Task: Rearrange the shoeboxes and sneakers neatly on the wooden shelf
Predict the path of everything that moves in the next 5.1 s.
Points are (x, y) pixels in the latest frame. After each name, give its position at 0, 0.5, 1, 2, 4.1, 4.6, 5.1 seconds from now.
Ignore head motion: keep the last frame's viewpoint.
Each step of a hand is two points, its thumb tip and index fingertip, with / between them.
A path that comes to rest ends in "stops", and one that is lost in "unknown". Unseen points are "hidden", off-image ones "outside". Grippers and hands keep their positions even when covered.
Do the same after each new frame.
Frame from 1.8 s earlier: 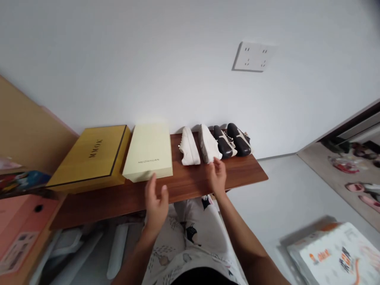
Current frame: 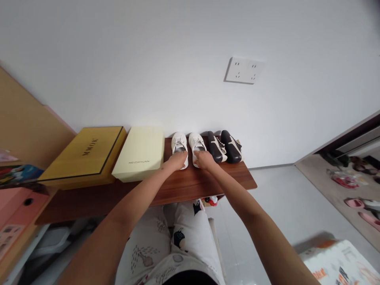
mustard yellow shoebox: (85, 156) (85, 156) (85, 156) (85, 156) (85, 156) (88, 155) (94, 152)
cream shoebox: (140, 153) (140, 153) (140, 153) (140, 153) (140, 153) (141, 154) (148, 149)
left hand: (183, 168)/(186, 161) (182, 169)/(185, 162) (213, 164)/(216, 157) (220, 164)/(221, 159) (79, 180)/(87, 186) (67, 169)/(58, 173) (104, 178)/(99, 176)
right hand: (195, 162)/(195, 158) (193, 163)/(194, 159) (234, 154)/(240, 151) (232, 161)/(232, 155) (154, 232)/(154, 237) (151, 167)/(151, 175) (135, 170)/(143, 166)

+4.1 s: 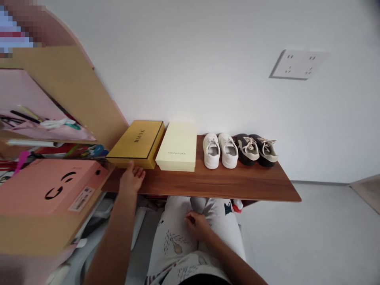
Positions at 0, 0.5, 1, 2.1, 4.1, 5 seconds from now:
cream shoebox: (178, 146) (177, 144) (186, 141) (184, 146) stops
white sneaker: (211, 150) (211, 150) (211, 150) (211, 150) (212, 141) (212, 144)
black and beige sneaker: (246, 149) (246, 149) (246, 149) (246, 149) (246, 149) (254, 145)
left hand: (132, 159)/(136, 166) (124, 149)/(118, 151) (147, 161)/(144, 159) (149, 169)/(149, 170) (217, 153)/(211, 145) (251, 148)/(249, 148)
right hand: (184, 218)/(184, 222) (185, 158)/(185, 165) (175, 158)/(182, 155) (173, 170)/(171, 171) (263, 167)/(265, 163) (286, 158)/(289, 159)

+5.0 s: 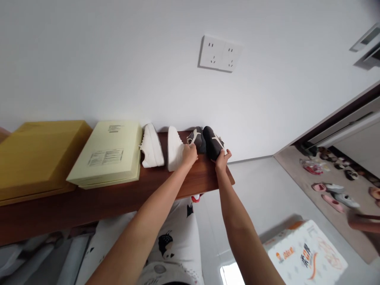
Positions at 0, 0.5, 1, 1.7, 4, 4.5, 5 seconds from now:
mustard yellow shoebox: (39, 158) (39, 158) (39, 158) (39, 158) (35, 162) (31, 156) (44, 157)
left hand: (193, 145)/(192, 145) (188, 175)/(187, 162) (165, 156)/(152, 145) (154, 188)/(154, 175) outside outside outside
right hand: (223, 151)/(227, 150) (219, 152)/(224, 148) (218, 152)/(225, 150) (218, 168)/(221, 164) (50, 171)/(69, 173) (31, 174)/(52, 163) unknown

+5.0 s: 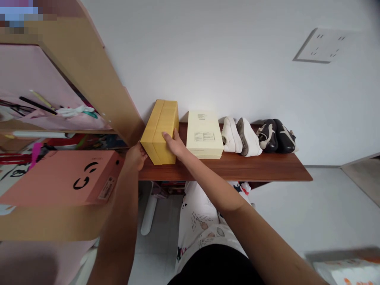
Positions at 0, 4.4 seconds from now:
left hand: (142, 141)/(147, 140) (194, 150)/(197, 150)

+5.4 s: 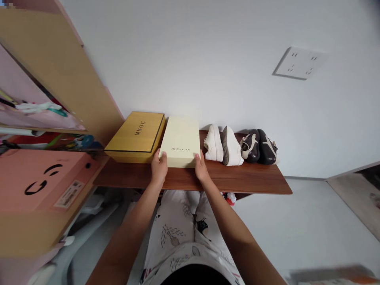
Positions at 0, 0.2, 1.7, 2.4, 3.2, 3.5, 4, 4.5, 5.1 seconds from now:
white sneaker: (214, 143) (214, 143) (216, 141) (209, 139) (206, 143) stops
white sneaker: (232, 147) (232, 147) hidden (225, 141) (223, 144) stops
black and beige sneaker: (251, 146) (251, 146) (251, 146) (251, 146) (251, 146) (250, 144) (250, 143) (241, 142) (242, 141)
black and beige sneaker: (267, 147) (267, 147) (267, 147) (267, 147) (268, 145) (267, 146) (266, 145) (258, 144) (260, 143)
left hand: (164, 152)/(162, 148) (164, 150)/(162, 147) (217, 157)/(212, 148) (213, 156)/(215, 148) (240, 160)/(241, 145) (251, 161)/(244, 149) (254, 162)/(255, 155) (250, 161)/(253, 155) (254, 155)/(257, 150)

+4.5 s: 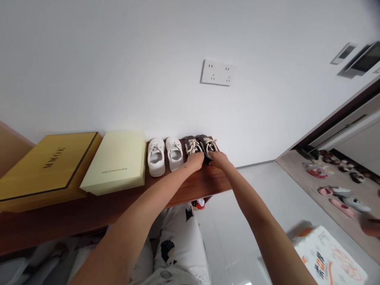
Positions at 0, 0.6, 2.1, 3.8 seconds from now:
left hand: (201, 166)/(203, 159) (201, 160)/(203, 155) (23, 187)/(21, 192) (164, 162)/(166, 163)
right hand: (211, 165)/(209, 158) (207, 158)/(207, 153) (122, 173)/(127, 176) (181, 161)/(186, 161)

